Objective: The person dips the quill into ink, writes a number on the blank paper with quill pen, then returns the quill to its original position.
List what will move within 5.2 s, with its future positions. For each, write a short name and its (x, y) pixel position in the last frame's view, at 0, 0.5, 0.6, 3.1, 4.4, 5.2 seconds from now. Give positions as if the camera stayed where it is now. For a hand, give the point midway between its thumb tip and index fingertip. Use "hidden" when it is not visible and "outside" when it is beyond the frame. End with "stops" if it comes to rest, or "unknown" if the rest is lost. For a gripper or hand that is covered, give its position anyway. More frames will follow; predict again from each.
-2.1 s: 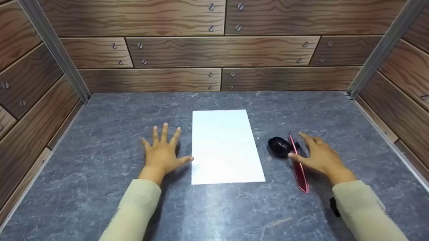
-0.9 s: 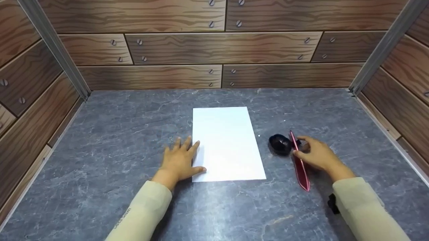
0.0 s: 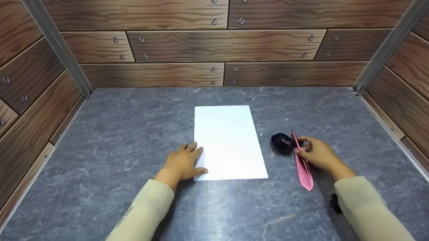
dark red feather quill pen: (302, 163) (304, 162) (304, 160) (296, 147) (327, 128) (323, 137)
right hand: (300, 147) (302, 145) (303, 144) (302, 138) (304, 131) (299, 141)

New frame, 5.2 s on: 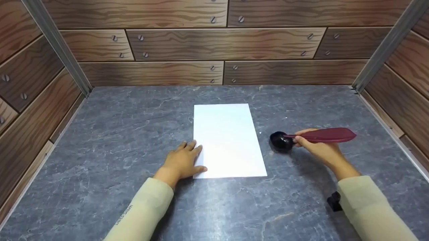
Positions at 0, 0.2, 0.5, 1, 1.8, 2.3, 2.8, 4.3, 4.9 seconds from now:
dark red feather quill pen: (322, 135) (319, 137) (317, 138) (317, 139) (321, 132) (316, 125) (306, 120) (267, 119) (260, 121)
right hand: (298, 139) (297, 141) (296, 144) (296, 146) (297, 137) (293, 130) (284, 126) (253, 127) (248, 129)

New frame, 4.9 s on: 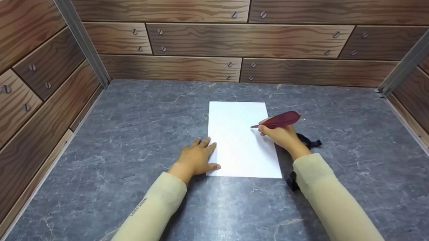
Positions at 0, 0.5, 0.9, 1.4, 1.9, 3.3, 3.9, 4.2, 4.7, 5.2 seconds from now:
dark red feather quill pen: (278, 121) (275, 123) (274, 124) (272, 127) (271, 130) (280, 141) (289, 143) (292, 144) (297, 142) (300, 141)
right hand: (264, 129) (262, 131) (260, 134) (257, 138) (256, 142) (263, 154) (270, 157) (274, 157) (278, 155) (280, 152)

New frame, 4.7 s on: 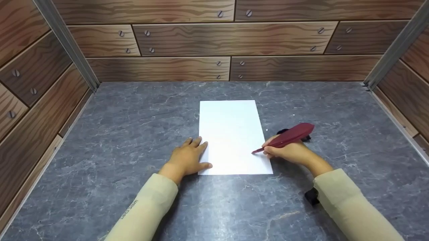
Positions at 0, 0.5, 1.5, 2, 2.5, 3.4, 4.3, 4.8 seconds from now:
dark red feather quill pen: (286, 138) (289, 136) (283, 130) (278, 128) (273, 127) (265, 128) (262, 131) (266, 125)
right hand: (268, 151) (270, 148) (266, 142) (262, 140) (258, 139) (250, 140) (247, 144) (247, 136)

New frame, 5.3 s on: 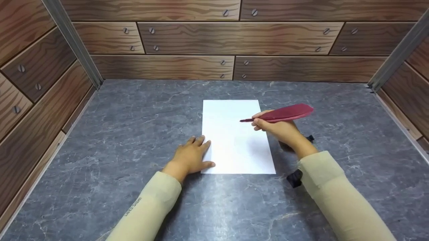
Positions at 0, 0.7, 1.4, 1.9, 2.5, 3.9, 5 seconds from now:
dark red feather quill pen: (280, 114) (303, 113) (323, 117) (332, 121) (339, 125) (329, 140) (318, 165)
right hand: (258, 123) (280, 113) (297, 115) (306, 119) (313, 124) (313, 140) (317, 158)

